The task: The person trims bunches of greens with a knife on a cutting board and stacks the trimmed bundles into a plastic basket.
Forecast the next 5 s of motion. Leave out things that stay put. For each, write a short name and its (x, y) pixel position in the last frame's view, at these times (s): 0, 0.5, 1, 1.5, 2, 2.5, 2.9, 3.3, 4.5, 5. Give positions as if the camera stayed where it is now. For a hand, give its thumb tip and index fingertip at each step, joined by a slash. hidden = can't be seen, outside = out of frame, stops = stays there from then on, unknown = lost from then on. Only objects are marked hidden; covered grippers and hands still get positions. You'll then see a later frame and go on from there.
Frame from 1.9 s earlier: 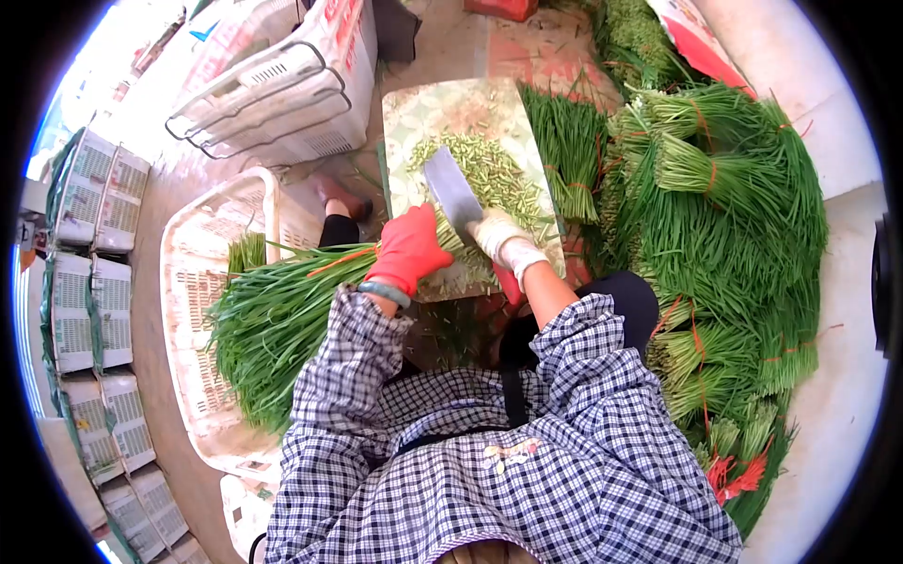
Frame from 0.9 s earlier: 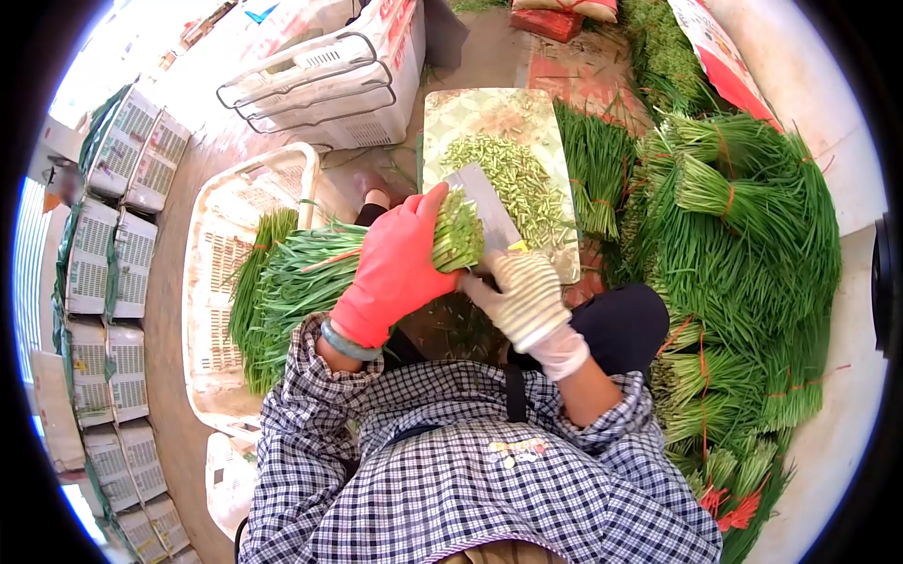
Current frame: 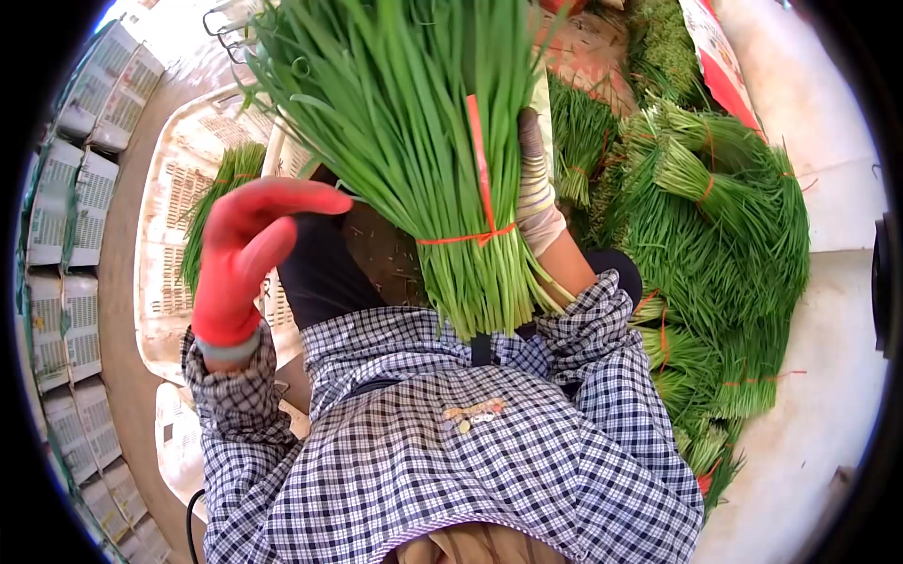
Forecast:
tied bundle of garlic chives: (444, 148) (380, 138) (273, 122) (227, 118) (317, 240) (222, 62) (161, 72) (85, 126) (253, 227) (243, 225)
left hand: (325, 278)/(363, 203) (343, 165)/(393, 155) (312, 131)/(314, 108) (242, 124)/(257, 97) (256, 234)/(323, 154) (215, 51)/(132, 54) (132, 61)/(118, 51) (132, 137)/(91, 116) (270, 203)/(250, 178) (270, 201)/(245, 178)
right hand: (531, 108)/(462, 89) (438, 97)/(449, 73) (413, 212)/(405, 201) (533, 307)/(508, 256) (439, 258)/(306, 133) (249, 86)/outside (259, 107)/outside unknown

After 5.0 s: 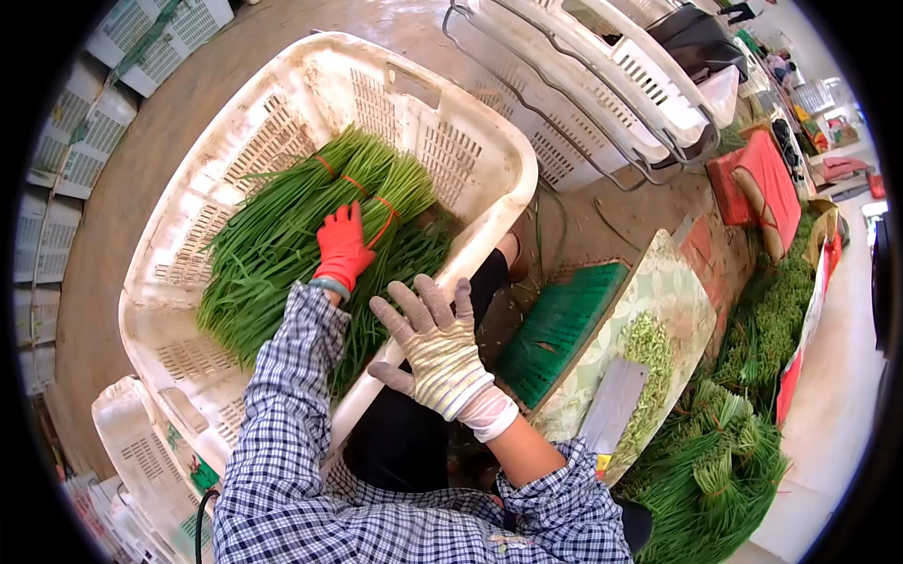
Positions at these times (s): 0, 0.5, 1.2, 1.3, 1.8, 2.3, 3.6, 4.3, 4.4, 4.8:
tied bundle of garlic chives: (322, 257) (335, 242) (379, 257) (380, 254) (332, 227) (325, 229) hidden hidden hidden hidden
tied bundle of garlic chives: hidden hidden hidden hidden hidden hidden outside (607, 553) (612, 548) (612, 562)
left hand: (370, 250)/(358, 199) (389, 223)/(406, 175) (406, 229)/(399, 167) (406, 231)/(404, 181) (401, 212)/(380, 170) (374, 224)/(399, 208) (378, 344)/(387, 304) (592, 474)/(630, 444) (599, 487)/(640, 463) (594, 501)/(629, 479)

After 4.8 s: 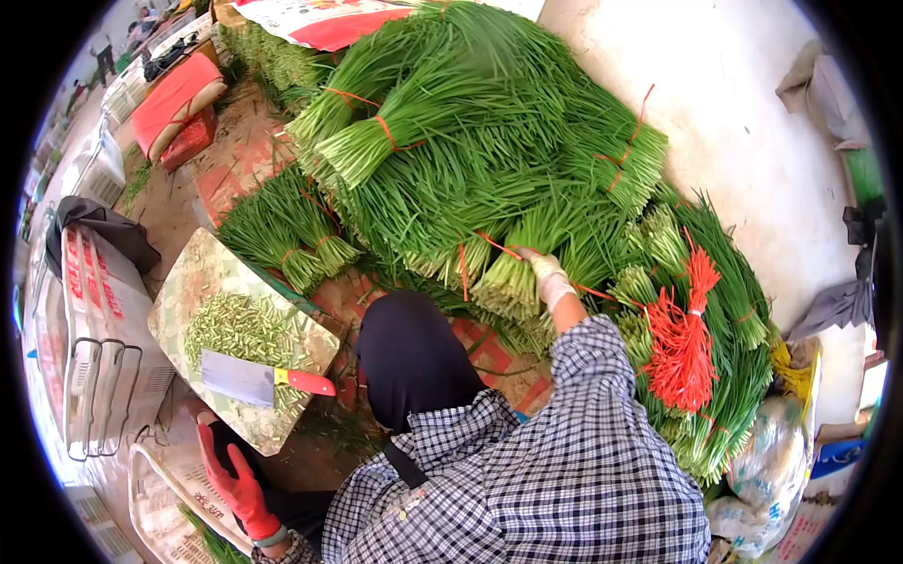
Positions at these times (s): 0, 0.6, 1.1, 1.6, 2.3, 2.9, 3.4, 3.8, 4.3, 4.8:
tied bundle of garlic chives: (533, 240) (295, 308) (200, 435) (228, 427) (232, 426) (194, 437) (217, 403) (218, 412) (218, 443) (230, 434)
left hand: (228, 449)/(203, 427) (289, 427)/(294, 379) (245, 479)/(229, 465) (238, 483)/(237, 461) (228, 485)/(216, 470) (223, 480)/(199, 461) (233, 473)/(232, 444) (244, 473)/(218, 459) (237, 487)/(227, 465) (252, 482)/(237, 463)
right hand: (515, 249)/(534, 258) (381, 445)/(345, 365) (219, 446)/(212, 397) (234, 410)/(237, 384) (234, 388)/(239, 374) (268, 473)/(237, 438) (260, 441)/(243, 413) (245, 395)/(238, 384) (210, 419)/(174, 367) (194, 415)/(177, 398)

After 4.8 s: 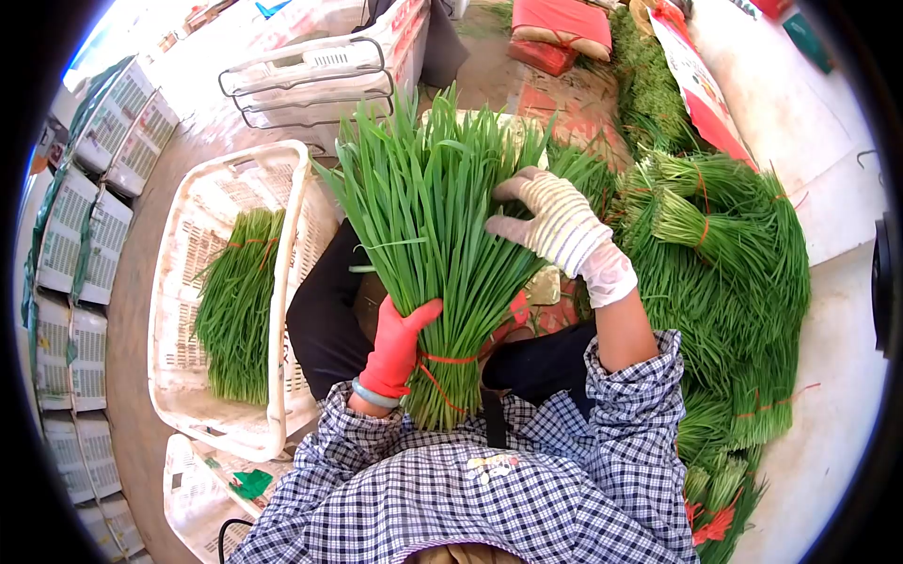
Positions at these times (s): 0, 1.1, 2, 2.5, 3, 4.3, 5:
left hand: (436, 305)/(434, 278) (431, 305)/(430, 280) (427, 308)/(429, 282) (430, 310)/(431, 283) (420, 320)/(419, 287) (447, 332)/(439, 292) (390, 291)/(395, 272)
right hand: (503, 215)/(502, 188) (545, 195)/(527, 201) (525, 225)/(523, 191) (508, 230)/(517, 223) (627, 238)/(620, 217) (528, 111)/(523, 94) (486, 297)/(485, 290)

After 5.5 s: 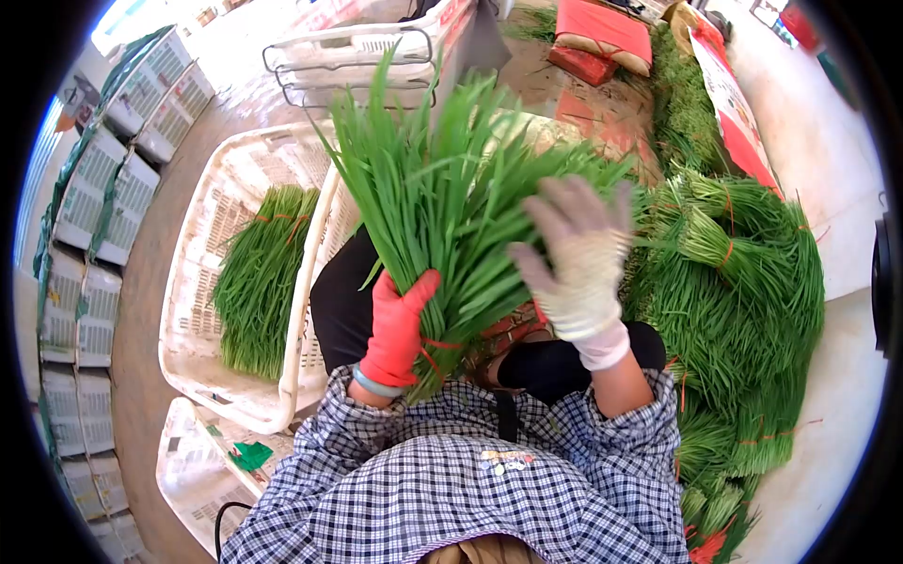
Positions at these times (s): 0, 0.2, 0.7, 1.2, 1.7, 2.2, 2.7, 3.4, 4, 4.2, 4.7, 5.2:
cleaver with red handle: (549, 299) (549, 299) (531, 275) (518, 257) (508, 244) (532, 231) (539, 232) (545, 233) (516, 245) (512, 244) (509, 241) (493, 206)
tied bundle of garlic chives: (444, 240) (439, 228) (472, 207) (472, 211) (396, 179) (400, 226) (430, 224) (404, 224) (385, 224) stops
left hand: (433, 273)/(426, 247) (398, 239)/(406, 221) (406, 238)/(429, 208) (497, 225)/(460, 121) (421, 208)/(443, 89) (435, 228)/(459, 166) (455, 240)/(479, 182) (492, 249)/(485, 176) (476, 238)/(468, 197) (483, 243)/(470, 200) (484, 238)/(472, 204) (485, 234)/(475, 202)
right hand: (519, 252)/(533, 215) (543, 285)/(561, 244) (550, 172)/(536, 144) (509, 204)/(525, 148) (510, 253)/(539, 225) (542, 235)/(542, 225) (541, 270)/(551, 235) (544, 277)/(548, 276) (522, 281)/(524, 262) (519, 277)/(522, 259) (519, 272)/(525, 275) (500, 233)/(501, 239)

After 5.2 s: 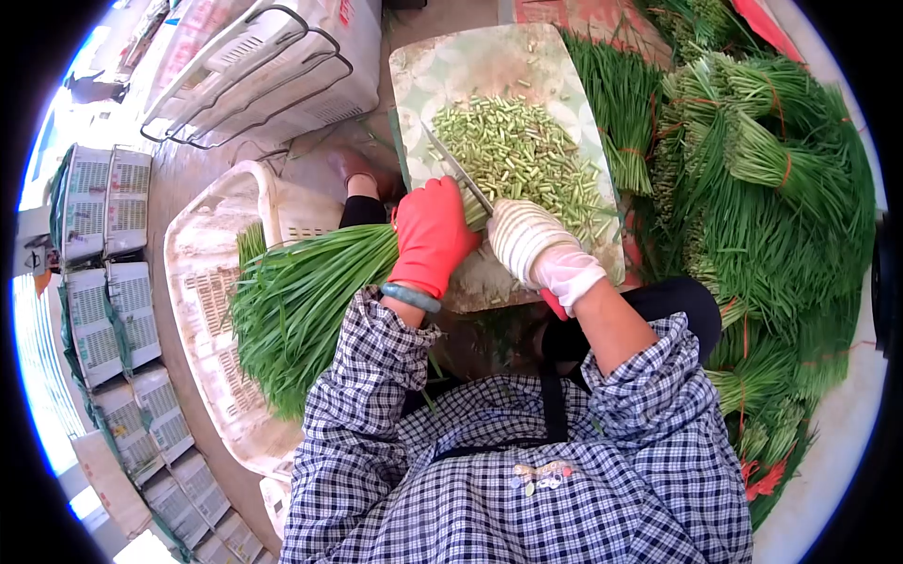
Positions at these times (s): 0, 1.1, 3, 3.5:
tied bundle of garlic chives: (346, 271) (326, 334) (237, 393) (149, 412)
left hand: (475, 229)/(447, 194) (482, 325)/(478, 233) (115, 443)/(88, 363) (173, 531)/(89, 419)
right hand: (493, 230)/(498, 232) (525, 236)/(527, 204) (223, 355)/(129, 194) (281, 394)/(171, 250)

